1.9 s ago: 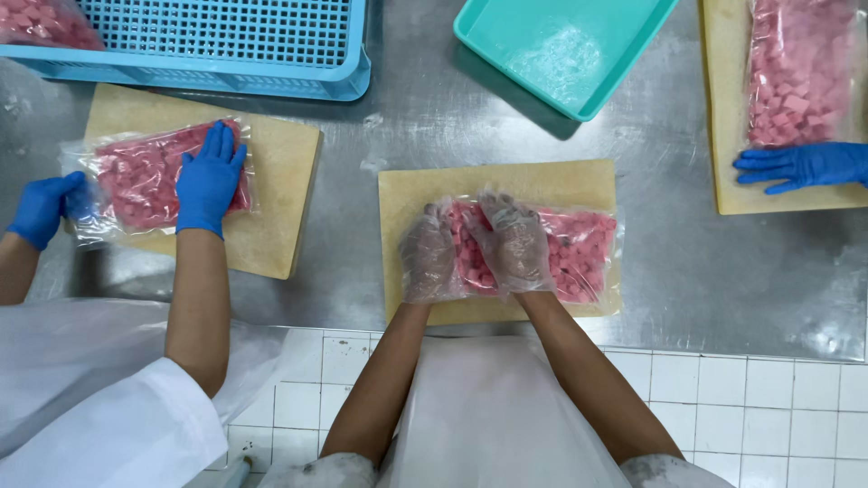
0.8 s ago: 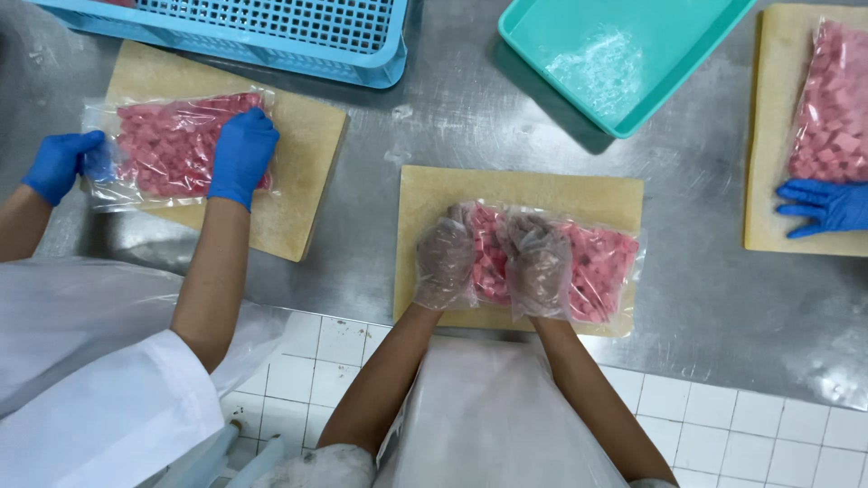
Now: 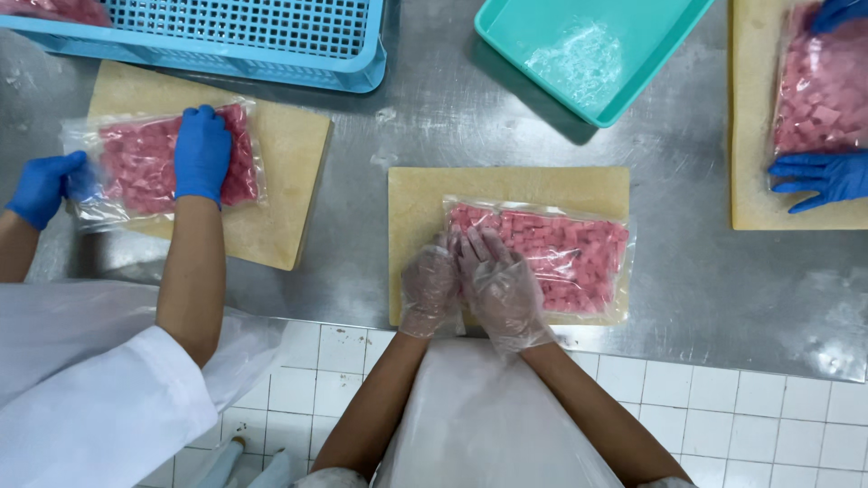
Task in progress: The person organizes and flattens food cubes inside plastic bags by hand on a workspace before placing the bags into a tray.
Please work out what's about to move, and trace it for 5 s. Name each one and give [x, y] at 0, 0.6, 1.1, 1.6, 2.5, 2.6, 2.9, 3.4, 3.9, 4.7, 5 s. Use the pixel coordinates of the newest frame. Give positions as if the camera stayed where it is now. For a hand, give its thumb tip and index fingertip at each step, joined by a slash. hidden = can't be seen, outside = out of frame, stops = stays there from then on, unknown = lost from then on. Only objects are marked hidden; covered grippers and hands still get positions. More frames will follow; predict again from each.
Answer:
left hand: [459, 238]/[446, 250] [452, 243]/[441, 246] [448, 237]/[437, 248] [451, 255]/[440, 249] [451, 240]/[442, 242] [451, 240]/[441, 247] [452, 244]/[443, 244] [456, 246]/[444, 237] [455, 251]/[447, 243] [451, 257]/[446, 256] [450, 256]/[445, 252]
right hand: [467, 278]/[458, 243] [458, 284]/[462, 239] [457, 304]/[461, 255] [461, 322]/[482, 268] [458, 326]/[475, 276] [465, 330]/[479, 279] [481, 324]/[483, 283] [466, 319]/[478, 275] [455, 332]/[470, 291] [473, 305]/[487, 293] [477, 319]/[480, 304]

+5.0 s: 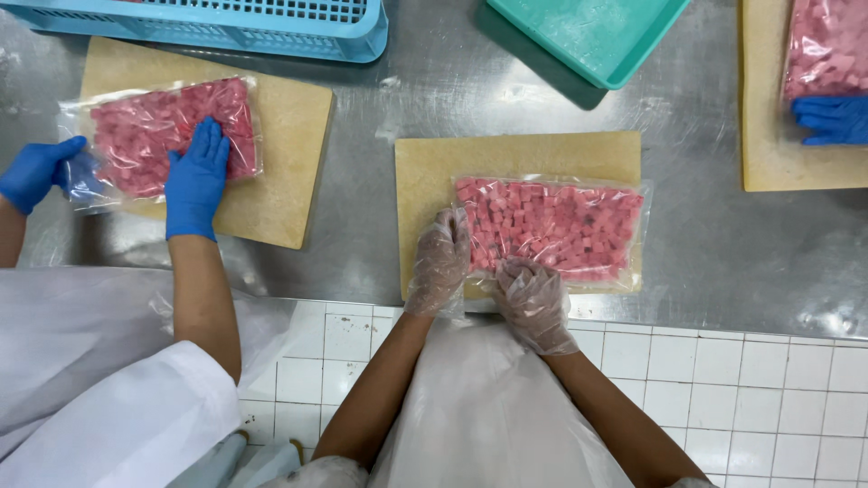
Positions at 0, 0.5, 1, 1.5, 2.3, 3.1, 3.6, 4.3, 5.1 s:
left hand: [465, 225]/[459, 221] [466, 221]/[451, 228] [469, 217]/[455, 220] [470, 216]/[456, 214] [467, 215]/[458, 215] [468, 216]/[458, 213] [467, 215]/[457, 214] [456, 182]/[447, 187] [462, 183]/[448, 190]
right hand: [492, 291]/[495, 275] [475, 280]/[471, 258] [489, 299]/[500, 258] [576, 270]/[546, 243] [500, 289]/[499, 250] [502, 254]/[525, 218] [500, 290]/[539, 233] [465, 246]/[502, 185] [565, 235]/[603, 200]

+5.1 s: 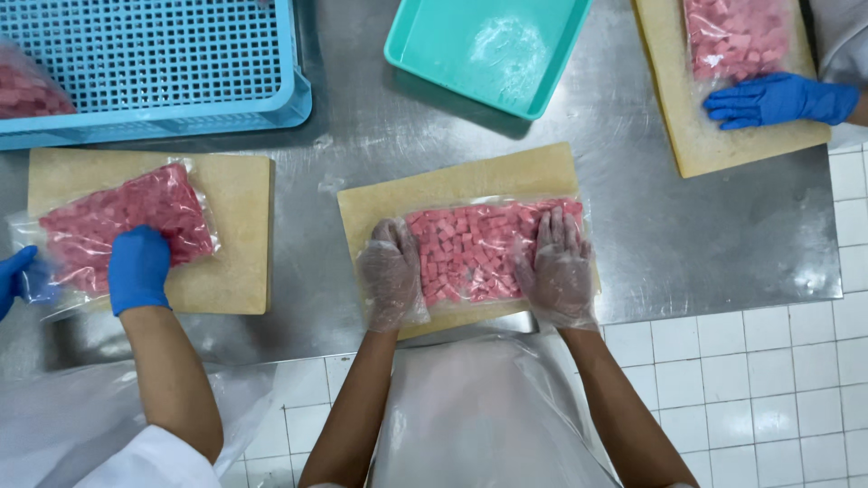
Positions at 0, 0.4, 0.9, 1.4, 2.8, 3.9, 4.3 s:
left hand: [405, 225]/[394, 233] [409, 230]/[398, 230] [406, 231]/[400, 234] [410, 237]/[398, 214] [413, 257]/[411, 226] stops
right hand: [513, 256]/[544, 216] [513, 261]/[530, 229] [521, 273]/[522, 242] [520, 241]/[521, 221] [539, 261]/[545, 240] [528, 288]/[527, 254] [521, 281]/[534, 258]

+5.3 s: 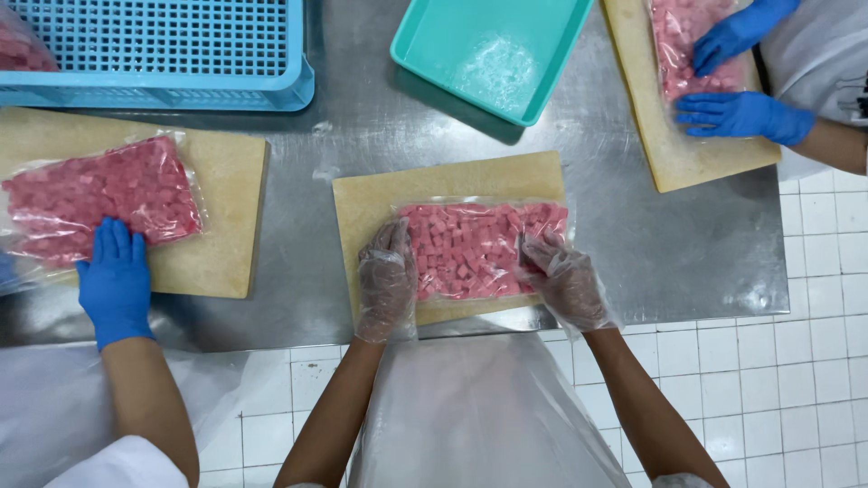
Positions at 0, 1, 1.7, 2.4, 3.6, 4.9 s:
right hand: [515, 279]/[514, 250] [553, 265]/[542, 240] [504, 274]/[515, 241] [501, 283]/[519, 253] [497, 288]/[509, 255] [513, 240]/[546, 210]

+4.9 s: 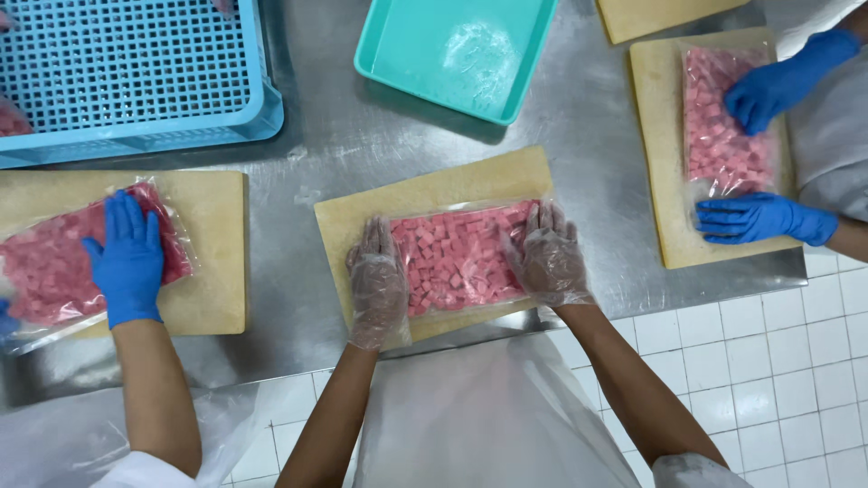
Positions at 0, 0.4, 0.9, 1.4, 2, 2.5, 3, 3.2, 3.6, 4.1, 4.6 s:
left hand: [395, 258]/[383, 221] [390, 259]/[384, 227] [377, 270]/[380, 236] [403, 268]/[392, 236] [406, 277]/[398, 242] [403, 284]/[396, 244] [403, 288]/[396, 243] [404, 289]/[396, 249] [397, 273]/[391, 231] stops
right hand: [501, 243]/[533, 207] [469, 254]/[490, 212] [485, 270]/[491, 230] [549, 295]/[558, 269] [546, 291]/[557, 278] [535, 306]/[537, 279] [483, 307]/[514, 263] [467, 321]/[482, 272] [442, 313]/[459, 256] [509, 243]/[531, 202] [508, 246]/[538, 211]

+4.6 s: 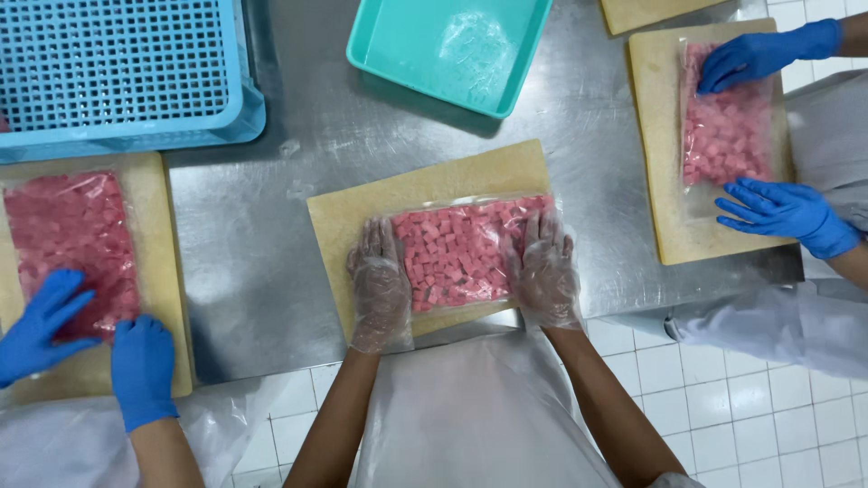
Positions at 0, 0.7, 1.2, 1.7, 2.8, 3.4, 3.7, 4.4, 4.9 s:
left hand: [393, 271]/[383, 223] [399, 272]/[393, 226] [406, 297]/[403, 250] [403, 273]/[394, 225] [400, 267]/[393, 223] [399, 266]/[394, 224] [401, 267]/[393, 225] [405, 271]/[395, 228] [409, 269]/[397, 225]
right hand: [502, 244]/[533, 208] [511, 275]/[531, 241] [476, 304]/[494, 260] [491, 260]/[517, 216] [524, 214]/[537, 197] [502, 229]/[544, 207] [488, 213]/[539, 216] [499, 214]/[546, 211] [522, 236]/[541, 212]

